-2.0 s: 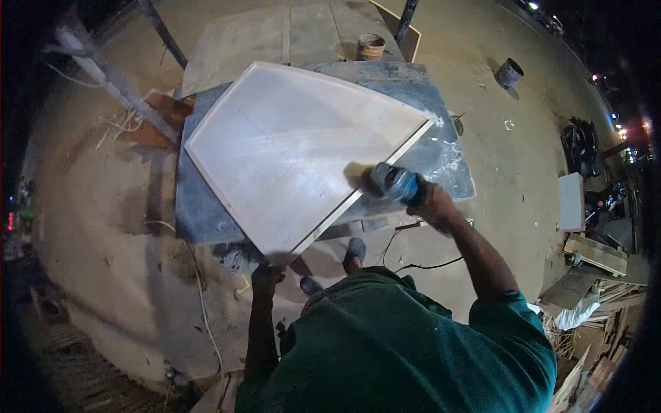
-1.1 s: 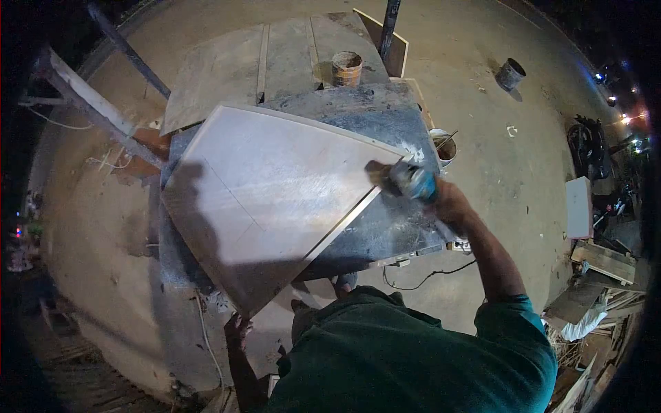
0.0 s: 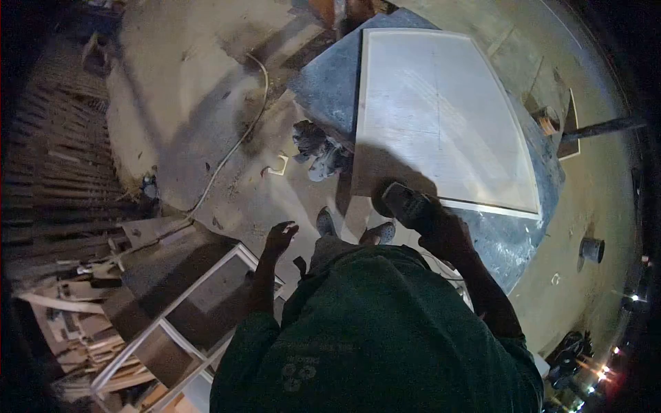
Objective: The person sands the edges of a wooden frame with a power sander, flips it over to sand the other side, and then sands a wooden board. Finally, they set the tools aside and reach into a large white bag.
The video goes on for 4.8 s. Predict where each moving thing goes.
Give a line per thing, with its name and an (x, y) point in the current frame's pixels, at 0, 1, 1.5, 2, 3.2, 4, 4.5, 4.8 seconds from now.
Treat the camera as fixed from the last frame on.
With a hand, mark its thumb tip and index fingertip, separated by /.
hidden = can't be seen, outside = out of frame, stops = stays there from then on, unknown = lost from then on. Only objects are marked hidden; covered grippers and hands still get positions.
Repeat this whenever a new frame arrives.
blue corded disc sander: (411, 210) (380, 162) (389, 41) (387, 66) (414, 21) (407, 24) (473, 34) (490, 43)
fan-shaped white panel with wooden frame: (439, 124) (439, 124) (426, 97) (426, 96) (425, 89) (435, 92) (426, 94) (434, 90)
left hand: (297, 227)/(296, 224) (300, 229)/(301, 228) (358, 168)/(357, 157) (357, 146)/(350, 157) (363, 131)/(355, 141) (359, 137)/(351, 139) (354, 148)/(343, 149) (357, 145)/(346, 145)
right hand: (424, 236)/(429, 199) (404, 172)/(397, 146) (407, 63)/(407, 48) (406, 86)/(395, 64) (420, 41)/(422, 27) (418, 42)/(423, 28) (469, 51)/(475, 42) (485, 54)/(490, 53)

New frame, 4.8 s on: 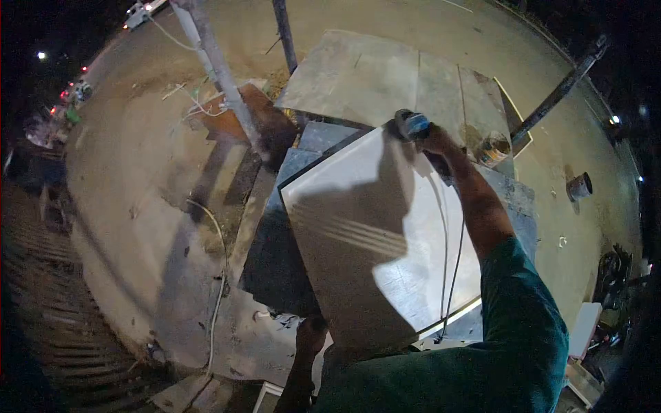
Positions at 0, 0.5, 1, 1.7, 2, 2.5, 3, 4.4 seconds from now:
blue corded disc sander: (416, 126) (333, 172) (428, 135) (503, 216) (529, 252) (539, 282) (511, 316) (533, 338)
fan-shaped white panel with wooden frame: (380, 237) (394, 233) (392, 236) (403, 247) (408, 249) (402, 250) (405, 249) (477, 288)
left hand: (331, 323)/(321, 323) (330, 323)/(321, 322) (328, 323)/(320, 325) (316, 319)/(311, 320) (318, 317)/(311, 315) (309, 316)/(306, 313) (311, 317)/(308, 315) (506, 361)/(531, 348)
right hand: (416, 146)/(420, 137) (354, 196)/(348, 160) (430, 159)/(436, 144) (498, 239)/(508, 222) (521, 268)/(531, 254) (532, 301)/(542, 288) (507, 340)/(521, 316) (538, 332)/(530, 325)

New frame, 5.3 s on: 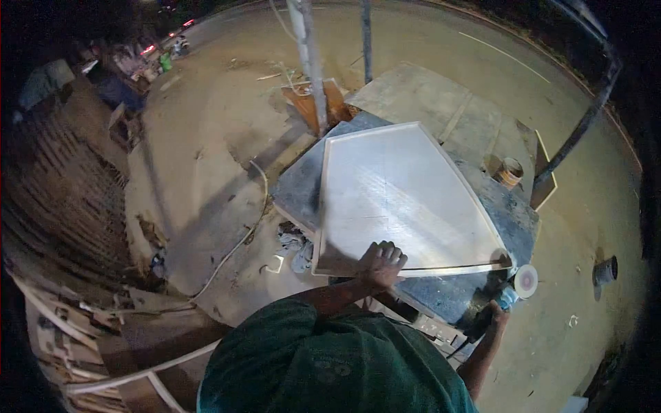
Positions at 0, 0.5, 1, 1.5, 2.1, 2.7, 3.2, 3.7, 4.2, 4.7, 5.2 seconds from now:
blue corded disc sander: (508, 297) (509, 297) (508, 302) (507, 304) (509, 303) (507, 305) (528, 287) stops
fan-shaped white panel with wooden frame: (403, 204) (380, 201) (390, 165) (422, 108) (400, 59) (408, 95) (398, 95) (414, 81) (395, 85) (373, 98) (372, 102)
left hand: (404, 278)/(405, 258) (395, 267)/(390, 258) (372, 191)/(367, 178) (388, 113)/(379, 85) outside (360, 26)/(337, 22) (343, 23)/(316, 20) (345, 27)/(322, 22) (341, 31)/(315, 26) (339, 26)/(317, 13) (338, 24)/(319, 16)
right hand: (494, 304)/(498, 298) (491, 308)/(497, 305) (492, 307)/(498, 304) (492, 308)/(500, 311) (493, 308)/(497, 310) (491, 306)/(501, 314) (489, 221)/(503, 217) (516, 97)/(515, 98) (511, 92)/(497, 105) (505, 93)/(491, 98) (503, 91)/(506, 92)

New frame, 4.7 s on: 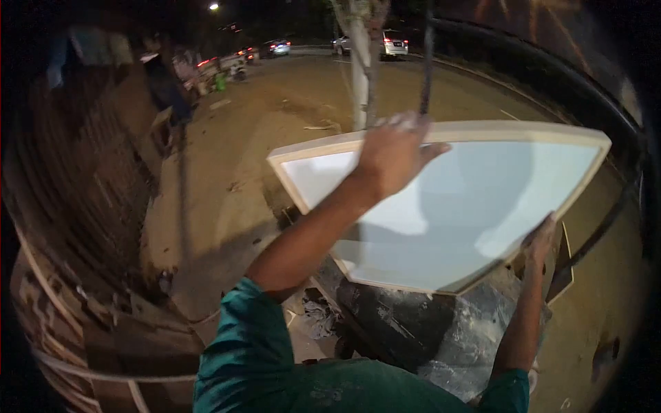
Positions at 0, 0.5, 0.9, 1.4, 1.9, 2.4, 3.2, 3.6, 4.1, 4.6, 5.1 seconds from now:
fan-shaped white panel with wooden frame: (439, 206) (433, 208) (461, 201) (472, 196) (473, 195) (476, 194) (494, 199) (487, 200) (458, 202) (432, 204) (435, 206)
left hand: (444, 150)/(423, 123) (443, 147)/(424, 128) (293, 167)/(268, 162) (296, 177)/(294, 174) (298, 177)/(293, 173) (297, 180)/(291, 177) (471, 149)/(459, 109) (463, 147)/(446, 125) (458, 149)/(440, 116) (471, 177)/(435, 117) (487, 64)/(468, 72)
right hand: (551, 215)/(537, 215) (550, 214)/(551, 209) (548, 218)/(536, 221) (551, 214)/(542, 209) (553, 213)/(542, 212) (558, 214)/(548, 207) (558, 217)/(549, 211) (554, 216)/(542, 214) (550, 217)/(537, 225) (550, 217)/(542, 218) (552, 219)/(548, 216)

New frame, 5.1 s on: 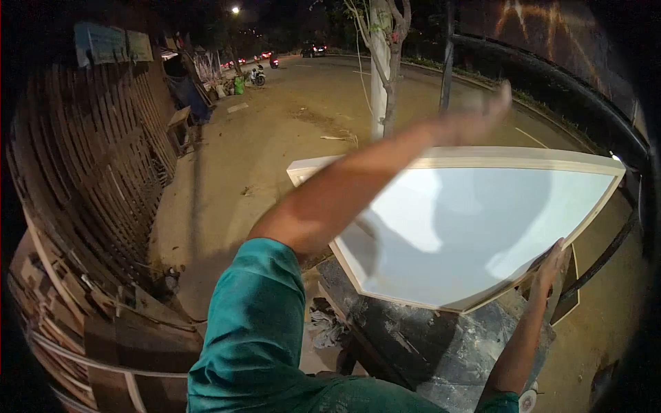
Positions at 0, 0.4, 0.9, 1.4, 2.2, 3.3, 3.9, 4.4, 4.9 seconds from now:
blue corded disc sander: (527, 404) (527, 404) (527, 404) (527, 404) (527, 404) (527, 404) (527, 404) (527, 404) outside
fan-shaped white panel with wooden frame: (449, 225) (461, 225) (481, 217) (487, 219) (516, 234) (470, 223) (467, 221) (489, 222) (483, 229)
left hand: (510, 90)/(490, 95) (513, 119)/(494, 147) (528, 135)/(494, 154) (532, 155)/(500, 168) (518, 165)/(495, 169) (531, 174)/(502, 175) (524, 171)/(506, 167) (489, 129)/(477, 128) (497, 135)/(477, 124)
right hand: (562, 243)/(559, 239) (558, 243)/(547, 248) (560, 243)/(553, 240) (564, 245)/(557, 240) (563, 248)/(556, 241) (560, 246)/(547, 250) (550, 250)/(545, 252) (497, 403)/(499, 402) outside

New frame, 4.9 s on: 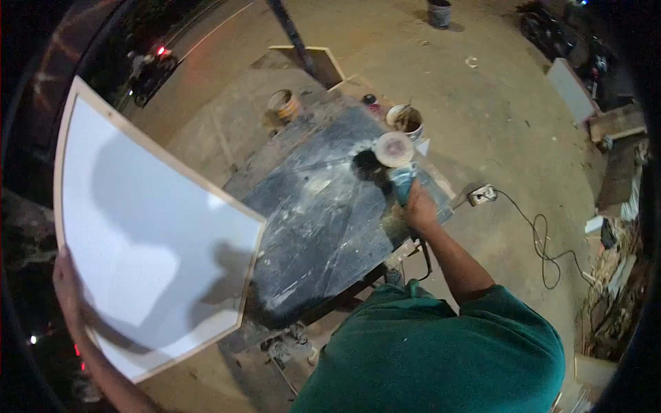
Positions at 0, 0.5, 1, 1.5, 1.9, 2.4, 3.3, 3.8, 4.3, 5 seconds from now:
blue corded disc sander: (402, 181) (402, 181) (400, 182) (400, 182) (398, 185) (400, 185) (507, 335) (498, 363) (537, 338) (560, 243)
fan-shaped white panel with wooden frame: (150, 237) (148, 243) (150, 244) (149, 240) (160, 262) (156, 266) (240, 265) (270, 274) (382, 312) (382, 312)
left hand: (63, 251)/(67, 250) (71, 246)/(70, 257) (76, 274)/(76, 280) (72, 275)/(72, 280) (80, 279)/(74, 286) (73, 270)/(62, 276) (167, 280)/(161, 277) (215, 282)/(207, 278) (419, 248)/(417, 240) (550, 245)/(540, 243)
right hand: (399, 208)/(417, 181) (399, 207)/(416, 178) (396, 208)/(418, 178) (398, 207)/(416, 181) (396, 206)/(413, 180) (397, 206)/(414, 183) (493, 339)/(504, 336) (483, 371)/(491, 369) (516, 349)/(526, 337) (542, 266)/(552, 242)

